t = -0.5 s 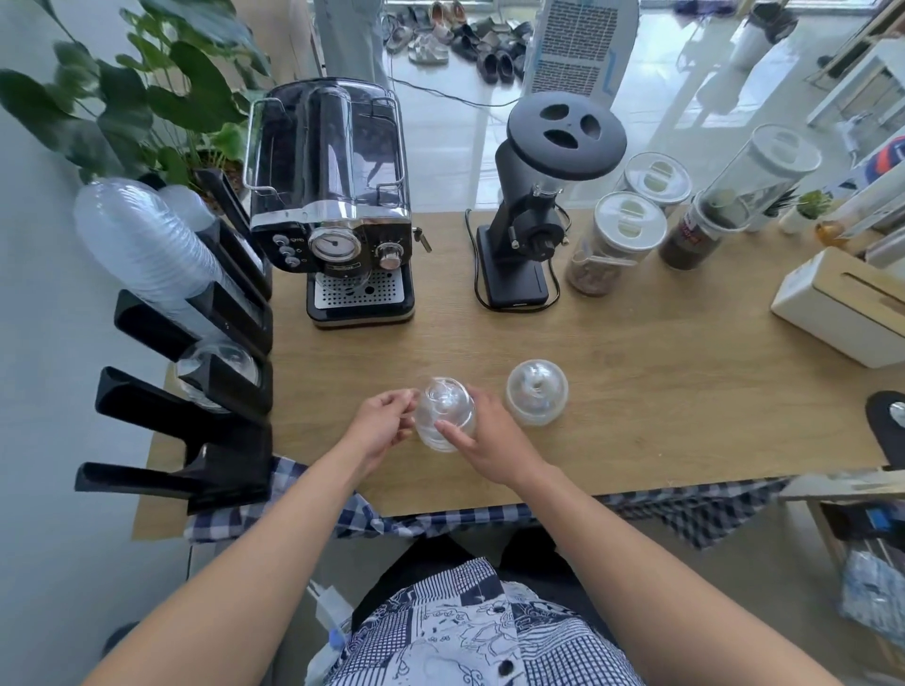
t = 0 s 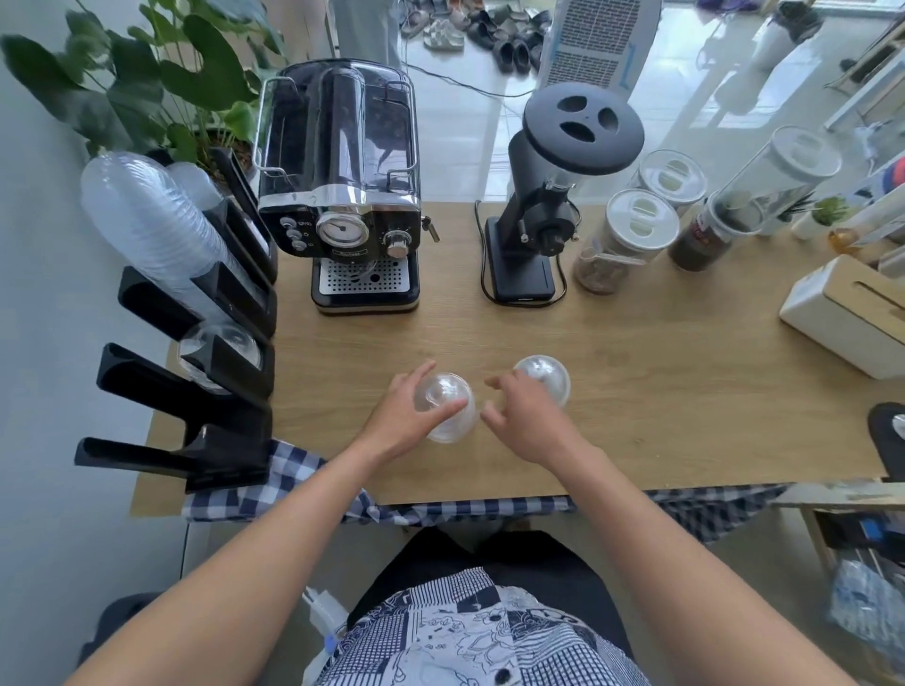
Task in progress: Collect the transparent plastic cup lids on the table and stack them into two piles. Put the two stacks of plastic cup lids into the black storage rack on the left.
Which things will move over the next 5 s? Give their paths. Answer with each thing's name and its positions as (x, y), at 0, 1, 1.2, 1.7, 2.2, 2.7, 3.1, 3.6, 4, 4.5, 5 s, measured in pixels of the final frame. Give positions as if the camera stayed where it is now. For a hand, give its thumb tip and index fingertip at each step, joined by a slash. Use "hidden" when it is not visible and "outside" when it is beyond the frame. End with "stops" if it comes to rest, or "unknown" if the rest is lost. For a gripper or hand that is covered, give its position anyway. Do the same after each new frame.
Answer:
stack of clear plastic dome lids: (445, 406) (386, 434) (381, 438) (375, 440) (364, 419) (226, 349) (135, 386) (149, 406) (192, 422) (206, 428) (211, 433)
stack of clear plastic dome lids: (543, 382) (437, 379) stops
left hand: (466, 400)/(437, 359) (407, 455)/(371, 381) (374, 412)/(335, 386) (366, 406)/(365, 443) (347, 385)/(360, 420) (165, 305)/(215, 344) (50, 342)/(120, 379) (76, 393)/(118, 402) (153, 404)/(165, 428) (171, 408)/(179, 425) (190, 417)/(174, 427)
right hand: (484, 403)/(491, 374) (430, 409)/(477, 353) (442, 406)/(454, 402) (370, 414)/(390, 453) (348, 391)/(373, 415) (191, 316)/(266, 381) (72, 351)/(200, 403) (77, 392)/(202, 422) (149, 415)/(236, 426) (152, 416)/(247, 430) (194, 425)/(254, 429)

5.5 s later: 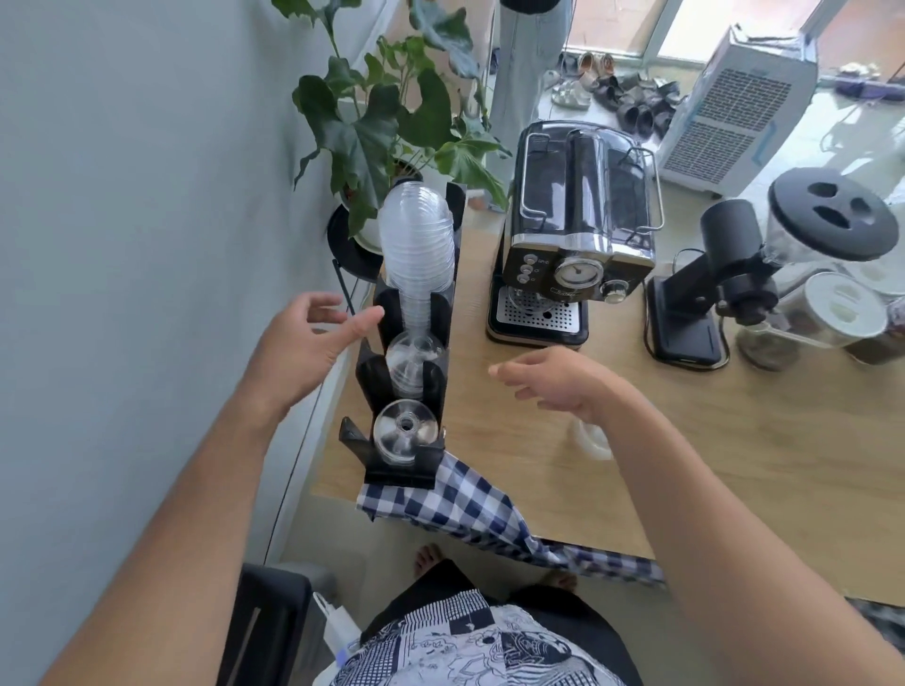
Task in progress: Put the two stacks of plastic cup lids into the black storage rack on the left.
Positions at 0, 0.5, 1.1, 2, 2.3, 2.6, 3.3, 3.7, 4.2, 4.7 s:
stack of clear plastic dome lids: (593, 437) (593, 437) (613, 420) (584, 429) (581, 435) (583, 435) (589, 394) (529, 342) (401, 387) (400, 416)
left hand: (382, 307)/(348, 301) (612, 337)/(586, 331) (628, 395)/(577, 412) (600, 411)/(576, 433) (592, 415)/(573, 435) (599, 414)/(576, 436) (606, 369)/(574, 394) (540, 315)/(516, 339) (397, 370)/(366, 360) (398, 397)/(372, 404)
right hand: (485, 369)/(500, 373) (627, 368)/(633, 380) (628, 403)/(626, 431) (601, 410)/(594, 434) (595, 413)/(590, 446) (596, 412)/(587, 446) (608, 365)/(594, 392) (552, 321)/(537, 358) (406, 365)/(421, 409) (398, 395)/(438, 411)

